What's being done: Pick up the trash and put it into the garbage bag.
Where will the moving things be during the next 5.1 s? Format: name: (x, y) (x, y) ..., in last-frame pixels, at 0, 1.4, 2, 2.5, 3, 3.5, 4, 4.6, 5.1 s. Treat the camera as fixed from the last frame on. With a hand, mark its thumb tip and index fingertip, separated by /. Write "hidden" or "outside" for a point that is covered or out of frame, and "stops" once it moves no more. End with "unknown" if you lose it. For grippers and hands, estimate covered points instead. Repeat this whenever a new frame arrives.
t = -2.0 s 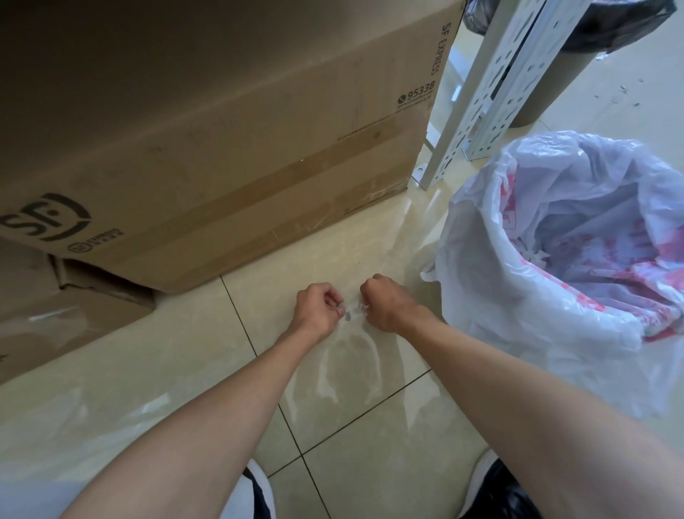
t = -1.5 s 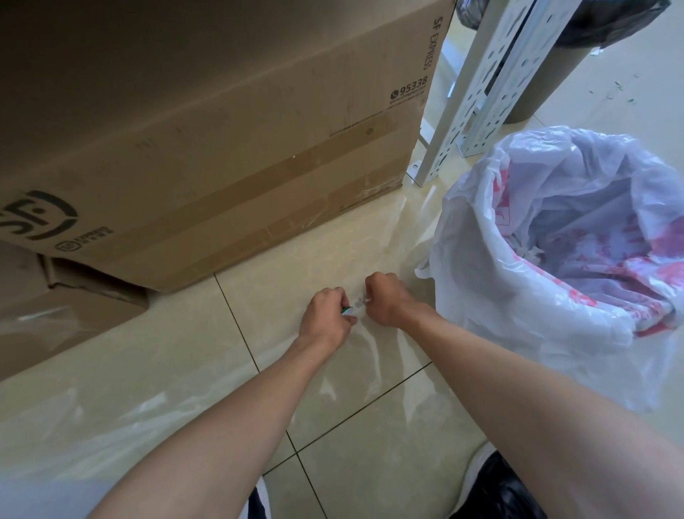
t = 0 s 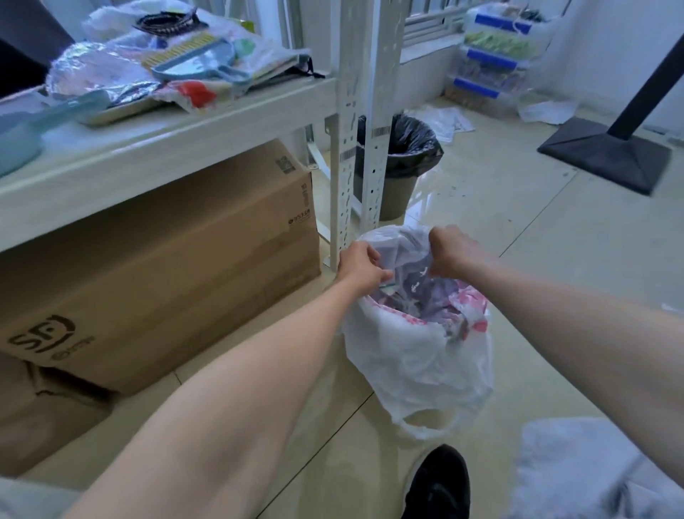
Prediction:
tiny white scrap: hidden (284, 385) hidden hidden (297, 378) hidden hidden hidden hidden
left hand: (394, 273)/(380, 260) (264, 393)/(267, 384) (262, 392)/(261, 381) (265, 389)/(260, 379) (259, 390)/(257, 382) (262, 391)/(262, 382) (257, 362)/(260, 350) (327, 286)/(326, 278) (358, 288)/(339, 284)
right hand: (427, 273)/(433, 250) (299, 357)/(292, 352) (283, 379)/(281, 371) (297, 374)/(294, 373) (304, 384)/(299, 377) (304, 382)/(298, 381) (305, 339)/(296, 336) (394, 248)/(388, 250) (456, 264)/(475, 259)

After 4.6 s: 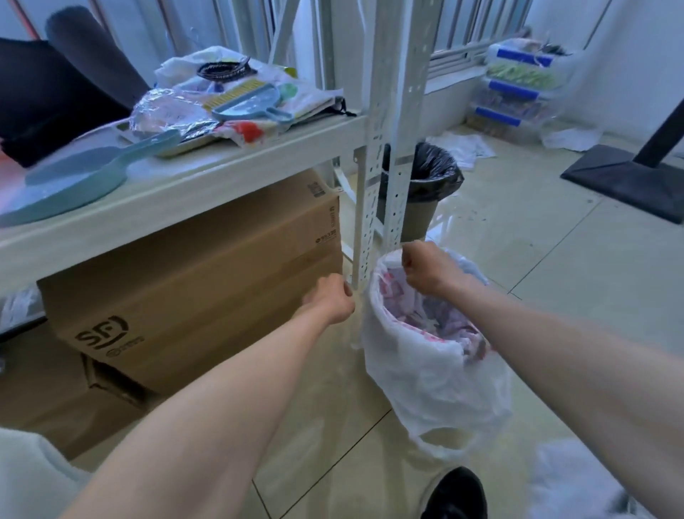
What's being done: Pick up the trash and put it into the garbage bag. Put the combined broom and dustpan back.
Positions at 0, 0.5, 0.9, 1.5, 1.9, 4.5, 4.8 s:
bin lined with white plastic bag: (436, 345) (436, 345) (432, 339) (399, 306) (400, 311) (401, 303) (401, 303)
blue dustpan: (73, 180) (73, 180) (73, 180) (73, 180) (73, 180) hidden (109, 160)
left hand: (351, 301)/(350, 293) (379, 304)/(361, 300) (389, 321)/(386, 326) (357, 288)/(357, 295) (352, 277)/(351, 291) unknown
right hand: (415, 268)/(409, 269) (475, 285)/(493, 281) (475, 301)/(480, 298) (441, 277)/(447, 272) (440, 268)/(450, 263) (266, 115)/(273, 105) (284, 118)/(287, 100)

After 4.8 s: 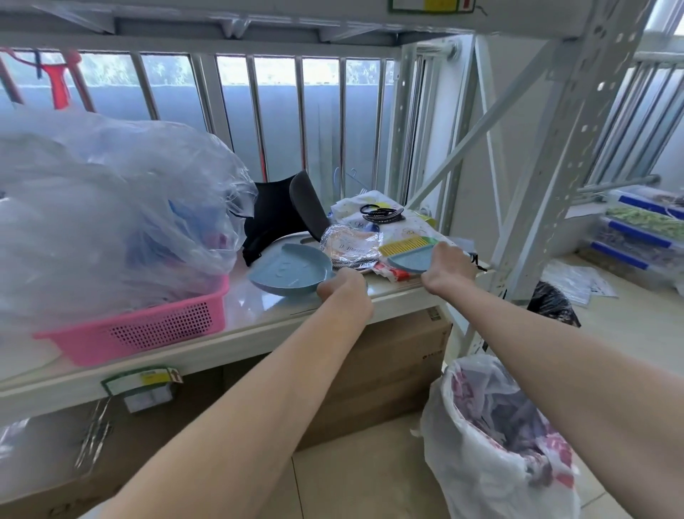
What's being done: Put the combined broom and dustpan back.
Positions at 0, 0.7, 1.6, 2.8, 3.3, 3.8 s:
blue dustpan: (294, 270) (362, 255) (383, 251) (378, 248) (323, 264) (332, 281)
small blue brush with yellow bristles: (413, 255) (419, 240) (391, 247) (384, 241) (325, 262) (335, 279)
left hand: (342, 278)/(333, 287) (369, 274)/(390, 281) (402, 299)/(413, 295) (397, 295)/(407, 293) (375, 304)/(373, 285) (390, 292)/(383, 290)
right hand: (433, 273)/(437, 259) (433, 272)/(438, 264) (404, 294)/(415, 286) (393, 289)/(407, 286) (392, 319)/(406, 305) (413, 318)/(415, 302)

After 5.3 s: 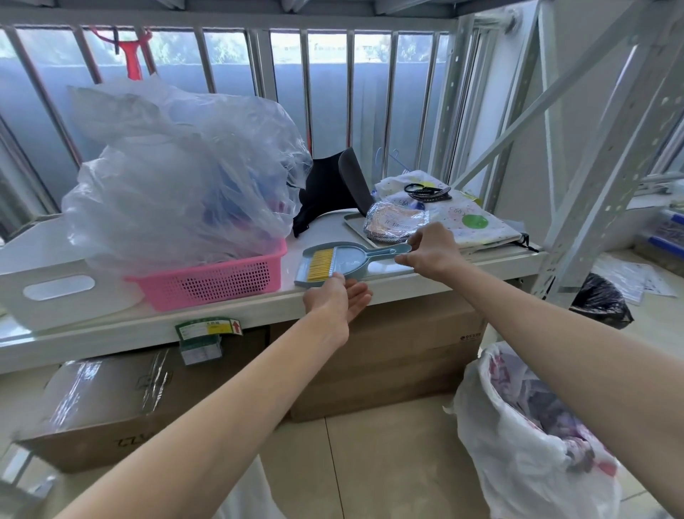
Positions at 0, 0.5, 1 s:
left hand: (341, 275)/(357, 285) (345, 268)/(362, 270) (348, 267)/(360, 267)
right hand: (396, 258)/(415, 250) (397, 246)/(404, 248) (402, 241)/(409, 231)

